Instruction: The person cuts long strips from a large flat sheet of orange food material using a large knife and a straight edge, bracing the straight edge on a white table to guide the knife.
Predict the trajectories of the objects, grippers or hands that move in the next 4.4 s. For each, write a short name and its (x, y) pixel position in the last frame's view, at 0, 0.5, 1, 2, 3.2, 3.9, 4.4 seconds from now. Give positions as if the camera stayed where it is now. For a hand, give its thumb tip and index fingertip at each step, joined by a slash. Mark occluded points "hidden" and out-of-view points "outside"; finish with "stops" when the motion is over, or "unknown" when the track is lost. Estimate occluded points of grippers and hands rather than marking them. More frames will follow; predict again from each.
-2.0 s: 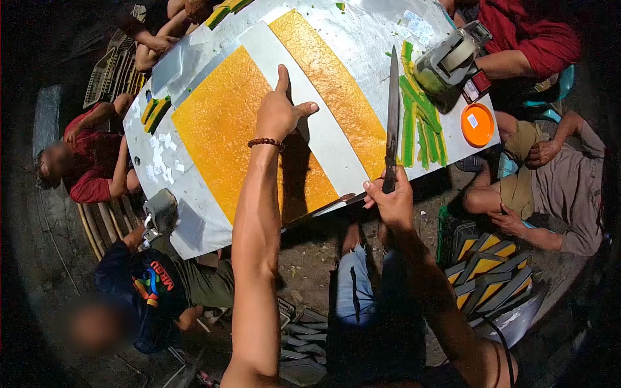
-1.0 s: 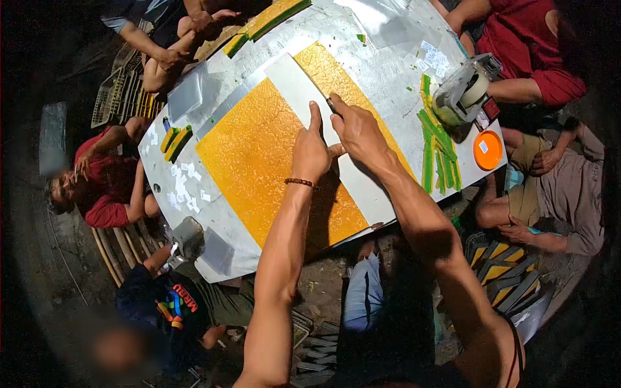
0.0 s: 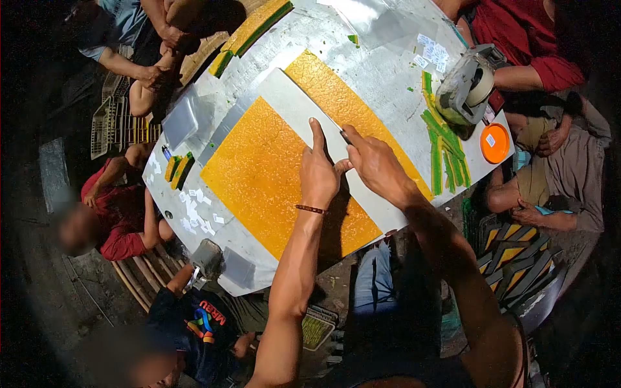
large knife with black handle: (325, 114) (328, 117) (348, 137) (405, 211) (388, 167) (300, 92) (334, 122)
long white straight edge: (333, 149) (339, 153) (348, 156) (360, 177) (349, 159) (329, 150) (340, 149)
right hand: (350, 150)/(350, 132) (353, 149)/(352, 132) (370, 169)/(367, 150) (423, 243)/(423, 224) (422, 229)/(424, 202) (318, 115)/(317, 98) (359, 156)/(358, 142)

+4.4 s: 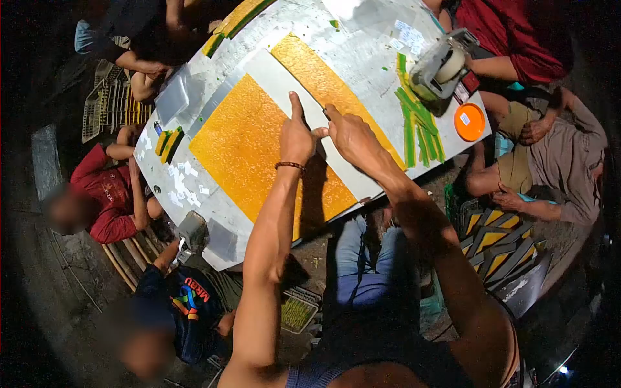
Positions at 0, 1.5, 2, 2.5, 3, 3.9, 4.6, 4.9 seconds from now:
large knife with black handle: (310, 94) (413, 127) (397, 106) (389, 113) (398, 158) (379, 215) (399, 108) (415, 103)
long white straight edge: (315, 118) (333, 147) (319, 127) (321, 123) (328, 149) (322, 165) (321, 175) (327, 169)
large orange food sheet: (262, 153) (267, 160) (275, 153) (275, 151) (270, 162) (276, 118) (280, 129) (295, 126)
long orange food strip: (340, 95) (340, 95) (349, 93) (352, 88) (360, 126) (339, 187) (338, 202) (344, 196)
thin metal tray sheet: (213, 103) (209, 109) (214, 101) (216, 100) (228, 100) (368, 85) (351, 90) (364, 105)
left hand: (327, 131)/(289, 93) (293, 227)/(271, 223) (287, 243)/(285, 240) (294, 242)/(289, 235) (273, 253)/(267, 243) (189, 158)/(183, 152) (266, 99)/(261, 88) (309, 49)/(307, 48)
right hand: (332, 124)/(332, 112) (418, 182)/(423, 171) (419, 160)/(422, 143) (405, 159)/(407, 151) (400, 203)/(402, 201) (361, 247)/(361, 243) (407, 132)/(413, 127) (426, 153)/(432, 147)

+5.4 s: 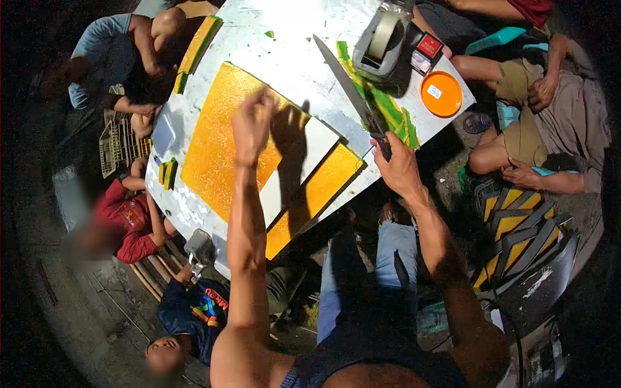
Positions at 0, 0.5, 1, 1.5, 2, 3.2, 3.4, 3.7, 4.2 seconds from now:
large knife with black handle: (353, 95) (347, 82) (303, 165) (284, 98) (287, 52) (287, 148) (280, 203) (268, 214) (268, 218)
long white straight edge: (291, 170) (284, 176) (222, 220) (225, 212) (232, 205) (224, 201) (224, 201) (224, 198) (221, 204)
large orange food sheet: (231, 141) (231, 141) (260, 162) (266, 157) (265, 158) (256, 159) stops
long orange food strip: (312, 197) (312, 197) (254, 259) (251, 247) (250, 239) (247, 222) (247, 222) (247, 222) hidden
thin metal tray sheet: (330, 121) (330, 121) (330, 121) (276, 93) (262, 96) (282, 99) stops
left hand: (275, 99)/(266, 87) (273, 207)/(275, 180) (219, 210)/(196, 203) (222, 223)/(209, 220) (243, 238)/(246, 234) (214, 229)/(216, 223) (178, 194)/(184, 181) (167, 167)/(176, 148) (160, 172)/(174, 154)
right hand: (374, 147)/(382, 142) (367, 140)/(372, 125) (324, 215)/(328, 211) (311, 154)/(321, 143) (325, 91)/(328, 73) (307, 199)/(318, 191) (290, 245)/(297, 244) (272, 246)/(280, 247) (273, 253)/(280, 252)

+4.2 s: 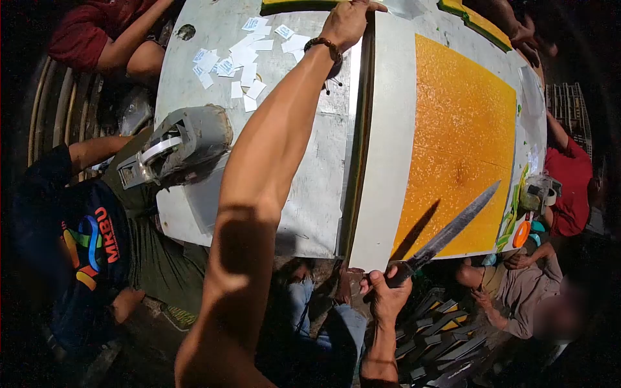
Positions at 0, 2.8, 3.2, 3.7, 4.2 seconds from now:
large knife with black handle: (446, 233) hidden (435, 222) (438, 203) (441, 78)
long white straight edge: (386, 141) hidden (389, 163) (388, 144) (389, 139)

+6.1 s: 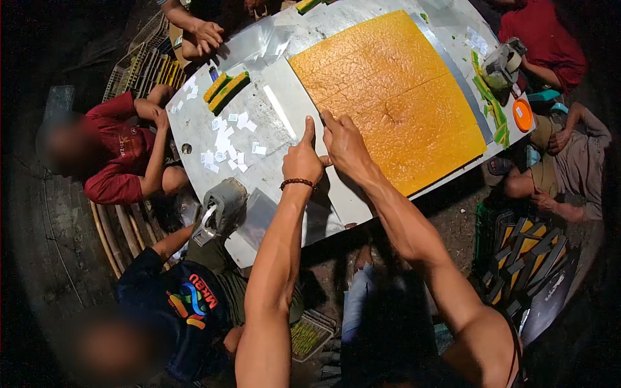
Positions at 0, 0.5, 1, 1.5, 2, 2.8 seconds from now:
large knife with black handle: (311, 98) (313, 101) (314, 101) (316, 104) (319, 110) (331, 128)
right hand: (324, 132)/(322, 110) (327, 132)/(324, 113) (327, 132)/(325, 114) (331, 137)/(329, 117) (335, 144)/(332, 126) (344, 158)/(344, 144)

